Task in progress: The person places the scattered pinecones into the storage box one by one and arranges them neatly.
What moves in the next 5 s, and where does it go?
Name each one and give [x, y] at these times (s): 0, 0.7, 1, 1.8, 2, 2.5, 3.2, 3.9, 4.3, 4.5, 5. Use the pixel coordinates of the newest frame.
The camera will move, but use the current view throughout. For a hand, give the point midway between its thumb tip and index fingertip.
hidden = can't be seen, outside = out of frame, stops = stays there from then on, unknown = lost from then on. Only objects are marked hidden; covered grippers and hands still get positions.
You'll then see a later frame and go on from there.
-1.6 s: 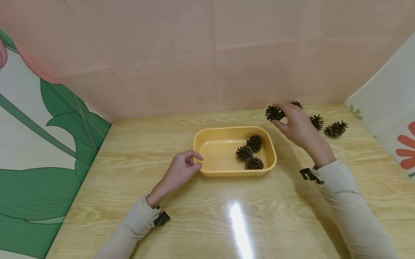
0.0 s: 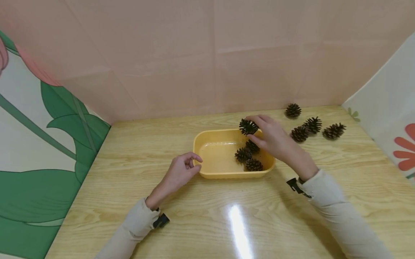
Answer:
pinecone: [248, 127] [242, 133] [242, 135] [226, 144] stops
right hand: [253, 127] [248, 134] [247, 136] [249, 135] [250, 134] [253, 132] [263, 135] [278, 130] [288, 127] [294, 127] [302, 127]

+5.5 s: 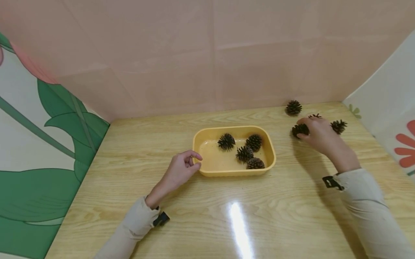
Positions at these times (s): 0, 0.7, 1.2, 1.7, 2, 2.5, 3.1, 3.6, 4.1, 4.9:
pinecone: [300, 131] [299, 132] [297, 132] [296, 131] [294, 130] [291, 128] [285, 126] [279, 126] [269, 132] [249, 146]
right hand: [305, 129] [306, 130] [304, 131] [303, 130] [301, 129] [297, 125] [292, 124] [286, 125] [275, 132] [255, 145]

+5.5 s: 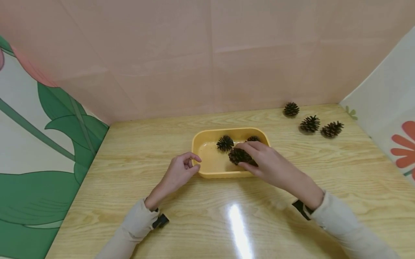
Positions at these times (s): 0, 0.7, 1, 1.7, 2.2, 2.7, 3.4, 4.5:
pinecone: [239, 156] [235, 162] [237, 162] [224, 162] stops
right hand: [244, 156] [240, 161] [242, 159] [250, 151] [264, 139] [286, 126] [317, 118] [337, 126]

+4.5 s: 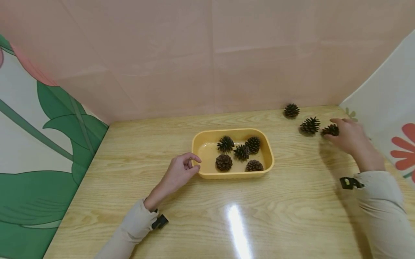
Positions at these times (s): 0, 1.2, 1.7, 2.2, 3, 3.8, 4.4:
pinecone: [331, 131] [328, 134] [330, 131] [328, 125] [309, 121] [285, 129] [265, 140]
right hand: [337, 127] [337, 132] [336, 128] [334, 123] [317, 119] [292, 129] [271, 140]

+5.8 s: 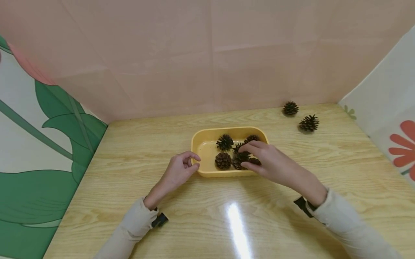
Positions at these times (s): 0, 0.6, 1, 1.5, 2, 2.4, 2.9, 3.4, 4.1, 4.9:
right hand: [247, 158] [251, 156] [261, 147] [273, 136] [291, 126] [303, 122] [307, 122] [312, 125] [316, 129] [317, 129]

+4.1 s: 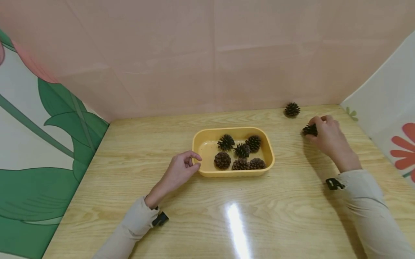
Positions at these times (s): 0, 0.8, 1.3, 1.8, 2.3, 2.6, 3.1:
pinecone: [311, 130] [311, 131] [308, 128] [301, 125] [292, 126] [286, 126] [276, 127]
right hand: [317, 130] [318, 130] [312, 128] [306, 124] [297, 125] [291, 127] [283, 128]

